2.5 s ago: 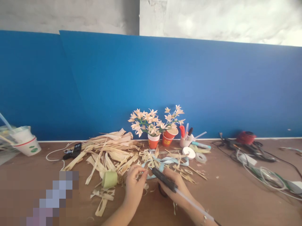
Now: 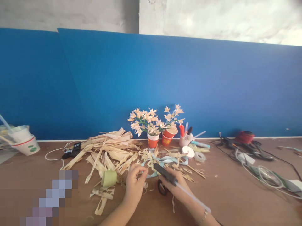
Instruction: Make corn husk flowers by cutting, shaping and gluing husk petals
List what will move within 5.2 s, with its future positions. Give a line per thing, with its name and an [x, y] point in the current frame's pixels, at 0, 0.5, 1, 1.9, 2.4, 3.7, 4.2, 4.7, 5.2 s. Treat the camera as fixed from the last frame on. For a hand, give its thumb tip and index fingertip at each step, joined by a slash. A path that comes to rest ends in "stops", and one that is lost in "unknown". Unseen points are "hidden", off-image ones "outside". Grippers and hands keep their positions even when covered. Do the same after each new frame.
black hot glue gun: [167, 175] [186, 170] [200, 181] stops
small corn husk flower in progress: [144, 169] [137, 164] [137, 164] [139, 164] [141, 166] [143, 166] stops
left hand: [146, 170]/[147, 173] [138, 165]/[138, 167] [138, 163]/[138, 167] [139, 165]/[140, 168] [141, 166]/[142, 169] [145, 165]/[144, 169] [148, 169]/[145, 172] [149, 168]/[142, 166] [148, 168]/[144, 168]
right hand: [161, 176]/[164, 181] [192, 181]/[187, 174] [172, 174]/[169, 177] [147, 161]/[141, 161] [148, 161]/[143, 162] [146, 159]/[144, 158] [146, 157]/[145, 159] [145, 158]/[145, 161] [144, 159]/[144, 162]

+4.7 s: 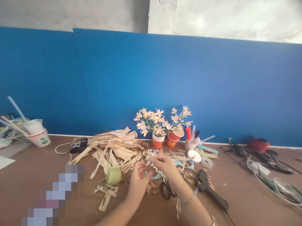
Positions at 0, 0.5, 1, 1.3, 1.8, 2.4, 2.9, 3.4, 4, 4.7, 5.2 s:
black hot glue gun: [207, 187] [207, 187] [207, 187] [207, 187] [207, 187] [207, 187] [206, 186] [199, 169] [163, 178] stops
left hand: [153, 170]/[146, 166] [152, 169]/[148, 168] [152, 170]/[149, 171] [152, 171]/[150, 171] [153, 171]/[150, 172] [154, 170]/[151, 173] [151, 167]/[150, 169] stops
right hand: [150, 158]/[149, 161] [149, 159]/[149, 163] [149, 160]/[151, 164] [149, 160]/[152, 165] [149, 160]/[153, 165] [150, 159]/[153, 164] [214, 189]/[207, 182] [198, 177]/[197, 171] [161, 180]/[160, 180] stops

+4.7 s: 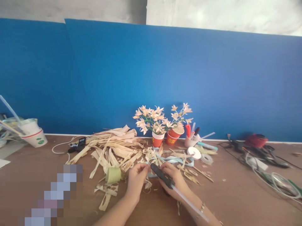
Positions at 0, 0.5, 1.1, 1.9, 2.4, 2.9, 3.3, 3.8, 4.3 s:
black hot glue gun: [163, 176] [163, 177] [163, 177] [169, 177] [201, 177] [206, 184] stops
small corn husk flower in progress: [148, 164] [148, 164] [148, 165] [150, 167] [143, 160] [141, 160] [140, 160] [145, 163] [148, 164]
small corn husk petal: hidden hidden hidden hidden hidden hidden [145, 179] [150, 164] [149, 163]
left hand: [150, 165]/[150, 169] [150, 165]/[150, 169] [150, 165]/[150, 169] [152, 169]/[152, 172] [144, 160]/[144, 163] unknown
right hand: [162, 179]/[161, 180] [162, 178]/[162, 179] [162, 179]/[161, 180] [162, 177]/[166, 181] [205, 187]/[201, 179] [158, 177]/[155, 181] [149, 176]/[146, 179] [154, 163]/[149, 161] [153, 163]/[149, 164]

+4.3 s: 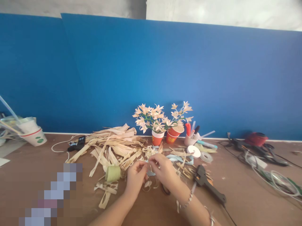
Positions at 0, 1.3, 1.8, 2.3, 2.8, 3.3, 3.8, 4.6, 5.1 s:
black hot glue gun: [205, 181] [205, 181] [205, 181] [205, 181] [205, 181] [205, 181] [202, 178] [162, 172] [162, 174]
right hand: [153, 162]/[149, 163] [152, 161]/[149, 159] [155, 158]/[153, 158] [154, 158]/[154, 162] [154, 157]/[154, 161] [159, 156]/[156, 156] [215, 191]/[207, 177] [159, 173]/[158, 175] [159, 176]/[158, 178]

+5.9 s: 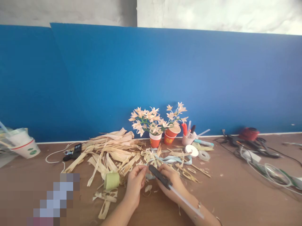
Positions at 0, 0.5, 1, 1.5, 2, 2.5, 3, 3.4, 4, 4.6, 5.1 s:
black hot glue gun: [161, 178] [161, 178] [161, 178] [161, 178] [168, 168] [189, 170] [206, 179] stops
small corn husk flower in progress: [147, 166] [147, 167] [147, 166] [147, 166] [149, 168] [142, 163] [139, 162] [139, 163] [143, 165] [148, 167] [148, 168]
small corn husk petal: hidden hidden hidden hidden hidden hidden hidden [146, 187] [150, 167] stops
left hand: [148, 167]/[147, 170] [148, 167]/[147, 170] [148, 166]/[147, 170] [147, 166]/[147, 170] [151, 170]/[150, 173] [144, 163]/[143, 168] [140, 162]/[139, 165] [141, 162]/[140, 166] [145, 165]/[145, 168] [149, 169]/[149, 171] [149, 170]/[149, 171]
right hand: [159, 179]/[158, 182] [160, 180]/[159, 182] [160, 180]/[158, 182] [161, 180]/[159, 181] [161, 171]/[163, 177] [199, 181]/[192, 173] [184, 176]/[181, 177] [150, 187]/[148, 188] [155, 168]/[150, 170] [154, 167]/[152, 171] [155, 167]/[154, 170]

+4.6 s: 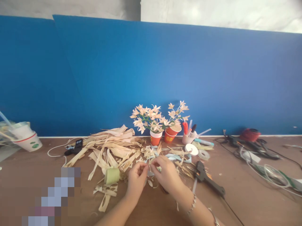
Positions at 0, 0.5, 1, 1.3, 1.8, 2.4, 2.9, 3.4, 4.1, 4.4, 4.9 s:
right hand: [154, 164]/[152, 167] [154, 164]/[153, 167] [155, 165]/[153, 167] [155, 165]/[154, 167] [155, 165]/[154, 167] [158, 160]/[154, 158] [155, 163]/[157, 164] [156, 165]/[155, 167] [156, 160]/[154, 159] [154, 163]/[153, 166] [155, 161]/[154, 165]

